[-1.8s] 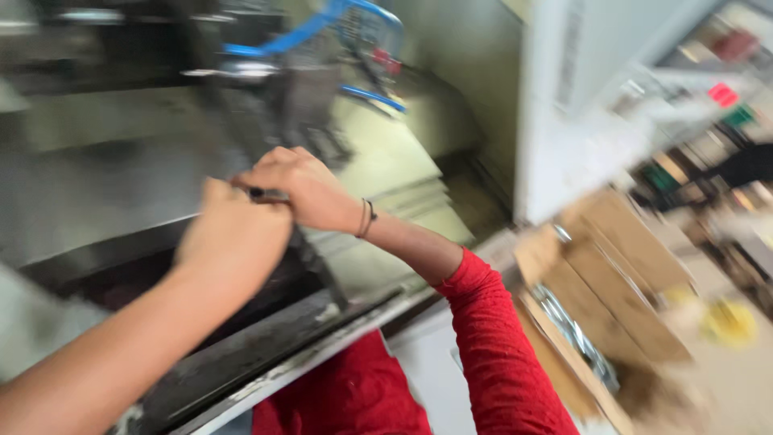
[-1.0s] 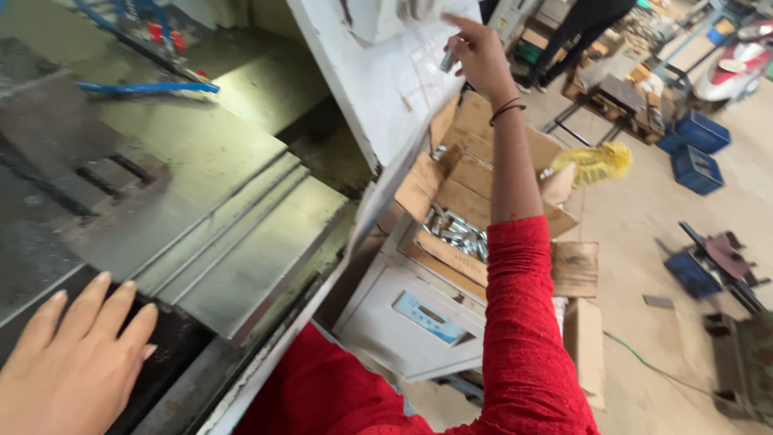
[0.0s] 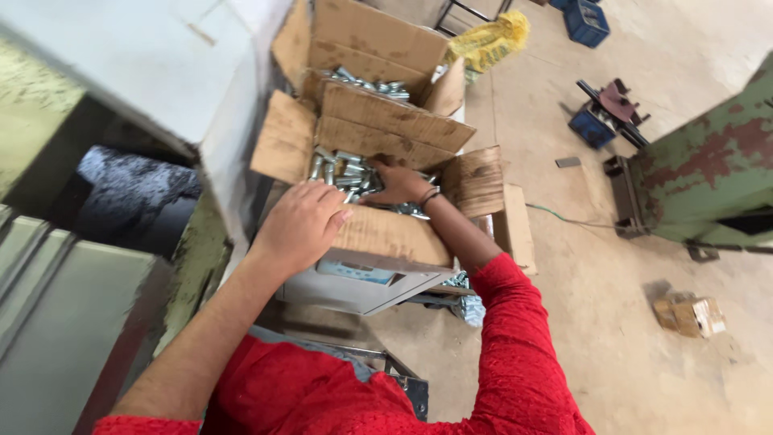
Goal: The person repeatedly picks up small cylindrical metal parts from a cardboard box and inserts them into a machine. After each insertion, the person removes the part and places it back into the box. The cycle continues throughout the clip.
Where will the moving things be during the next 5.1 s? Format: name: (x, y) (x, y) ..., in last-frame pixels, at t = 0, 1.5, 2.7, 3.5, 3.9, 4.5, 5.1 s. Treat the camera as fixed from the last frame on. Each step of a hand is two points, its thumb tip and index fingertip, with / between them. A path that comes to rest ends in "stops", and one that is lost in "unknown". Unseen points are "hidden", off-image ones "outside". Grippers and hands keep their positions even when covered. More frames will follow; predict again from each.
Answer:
bunch of silver metal sleeves: hidden hidden hidden hidden hidden (366, 196) (302, 256)
left hand: (345, 216)/(342, 200) (355, 210)/(353, 179) (349, 202)/(347, 191) (359, 205)/(345, 190) (359, 202)/(344, 189) (360, 163)/(359, 147) (237, 250)/(301, 226)
right hand: (364, 201)/(369, 156) (369, 213)/(373, 177) (369, 218)/(368, 186) (368, 224)/(355, 188) (371, 229)/(356, 196) (374, 212)/(361, 192) (306, 288)/(266, 270)

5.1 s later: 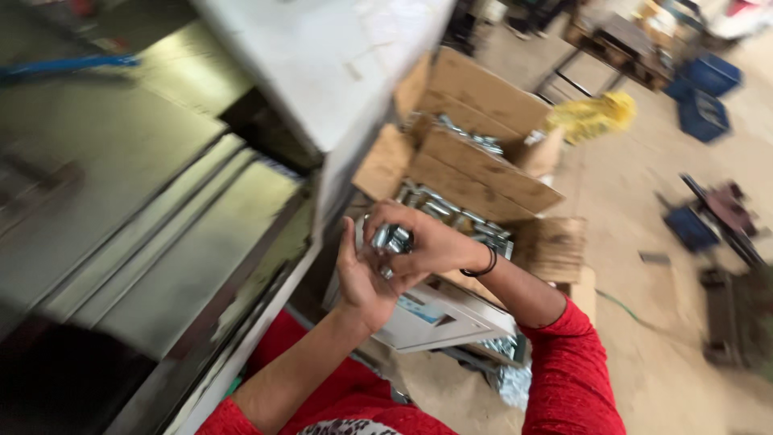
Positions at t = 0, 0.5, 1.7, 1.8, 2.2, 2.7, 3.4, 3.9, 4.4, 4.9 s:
bunch of silver metal sleeves: (391, 242) (247, 316) (140, 402) (140, 405) (159, 417) (133, 407) (137, 413) (164, 429) outside outside
silver metal sleeve: hidden hidden (162, 394) (162, 393) (188, 430) (205, 393) (187, 397) hidden hidden hidden
left hand: (344, 223)/(392, 222) (203, 293)/(256, 261) (95, 358)/(143, 359) (98, 362)/(142, 368) (111, 396)/(152, 393) (63, 397)/(112, 375) (109, 388)/(142, 367) (149, 405)/(169, 394) outside/(208, 424) outside
right hand: (390, 265)/(369, 240) (243, 348)/(198, 309) (128, 424)/(133, 395) (131, 423)/(117, 400) outside (174, 412)/(153, 378) (147, 434)/(124, 394) outside/(114, 421) outside outside

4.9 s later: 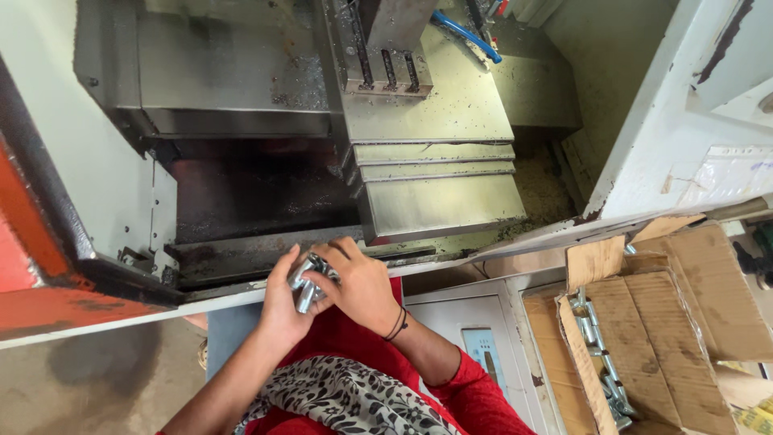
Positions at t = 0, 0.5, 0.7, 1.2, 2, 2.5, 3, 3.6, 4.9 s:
bunch of silver metal sleeves: (309, 279) (294, 229) (295, 133) (311, 72) (271, 86) (280, 95) (283, 101) (288, 107) (271, 74)
silver metal sleeve: hidden hidden hidden outside outside outside outside outside (236, 30)
silver metal sleeve: hidden (368, 244) (403, 180) (327, 24) outside outside outside outside outside
left hand: (294, 250)/(312, 259) (296, 193)/(312, 198) (307, 87)/(320, 94) (329, 21)/(338, 25) (286, 31)/(300, 46) (290, 44)/(310, 55) (294, 51)/(312, 64) (299, 59)/(317, 67) (279, 28)/(298, 24)
right hand: (309, 277)/(317, 251) (370, 246)/(372, 205) (393, 179)/(404, 140) (337, 60)/(326, 59) outside outside outside outside (253, 18)/(242, 11)

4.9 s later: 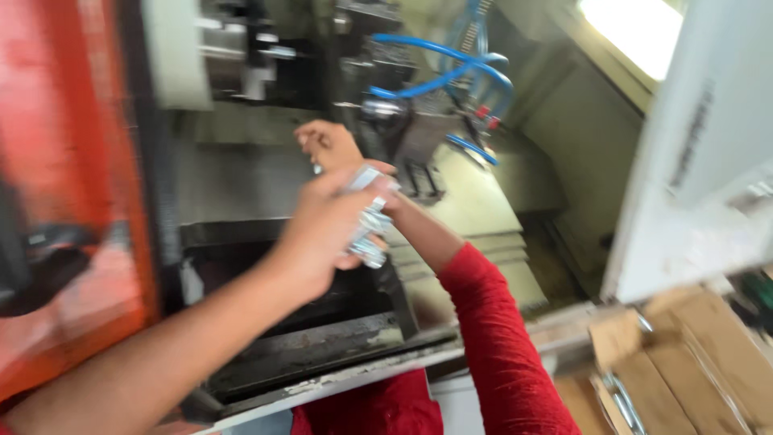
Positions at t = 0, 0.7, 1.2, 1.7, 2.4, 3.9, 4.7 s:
bunch of silver metal sleeves: (370, 217) (387, 287) (433, 360) (467, 335) (434, 343) hidden hidden
silver metal sleeve: (316, 167) (742, 272) (741, 314) hidden hidden hidden hidden
silver metal sleeve: hidden hidden hidden hidden (493, 314) (457, 284) (435, 285)
left hand: (382, 185)/(390, 175) (401, 260)/(406, 253) (448, 330)/(455, 322) (478, 312)/(484, 305) (437, 308)/(456, 312) (430, 314)/(433, 304) (420, 339)/(420, 332)
right hand: (307, 139)/(297, 133) (739, 239)/outside (724, 278)/(718, 268) (663, 299)/(659, 299) (507, 320)/(501, 304) (471, 282)/(456, 272) (448, 282)/(437, 273)

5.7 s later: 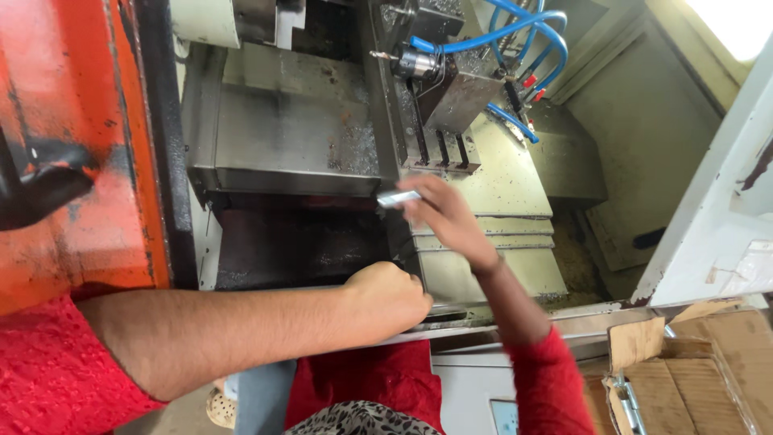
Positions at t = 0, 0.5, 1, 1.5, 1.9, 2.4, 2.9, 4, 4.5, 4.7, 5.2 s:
bunch of silver metal sleeves: hidden hidden (320, 291) (317, 288) (315, 282) (315, 287) (321, 293) (416, 275) (405, 284) (443, 286) (484, 284)
silver metal sleeve: hidden outside (338, 12) (324, 18) (331, 18) (325, 22) (326, 27) outside (768, 321) hidden hidden
silver metal sleeve: (399, 198) (338, 36) outside hidden hidden hidden hidden hidden hidden hidden hidden
left hand: (398, 314)/(400, 307) (332, 325)/(339, 316) (323, 327)/(331, 317) (316, 322)/(328, 312) (315, 321)/(329, 310) (328, 317)/(341, 307) (332, 314)/(344, 302) (385, 271)/(416, 264) (386, 285)/(425, 275) (412, 287)/(448, 271) (465, 287)/(466, 274)
right hand: (412, 205)/(404, 190) (341, 43)/(339, 33) outside outside outside/(337, 5) outside/(336, 6) outside/(337, 8) outside (766, 284)/outside (749, 303)/(756, 308) (485, 298)/(478, 240)

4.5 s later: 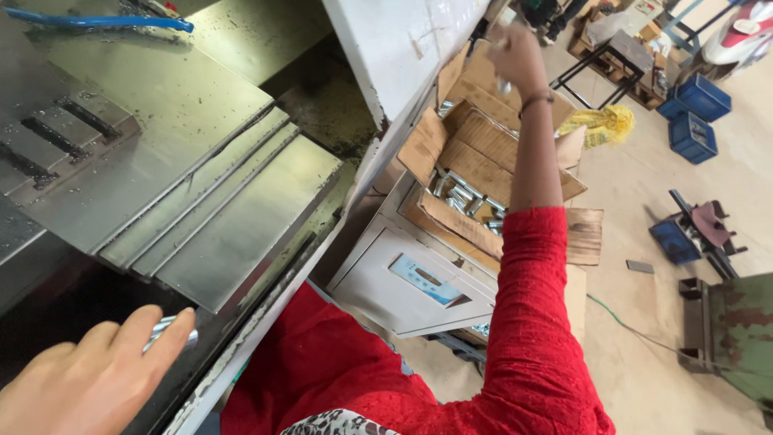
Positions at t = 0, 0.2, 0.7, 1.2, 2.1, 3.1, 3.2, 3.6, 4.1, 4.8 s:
bunch of silver metal sleeves: (170, 332) (202, 310) (212, 300) (225, 319) (218, 325) (222, 332) (224, 332) (215, 338) hidden hidden
silver metal sleeve: hidden hidden hidden hidden hidden hidden hidden (218, 267) (8, 190) outside
left hand: (147, 354)/(186, 301) (161, 347)/(194, 290) (192, 323)/(181, 309) (212, 340)/(195, 309) (186, 340)/(187, 312) (192, 345)/(185, 316) (187, 345)/(182, 321) (186, 353)/(171, 341) (185, 365)/(175, 368) outside/(130, 414)
right hand: (491, 50)/(493, 38) (486, 79)/(492, 79) (240, 299)/(169, 253) (244, 283)/(223, 312) (244, 286)/(218, 297) (250, 278)/(214, 279) (248, 279)/(213, 278) (242, 268)/(215, 252) (46, 195)/(7, 177) outside

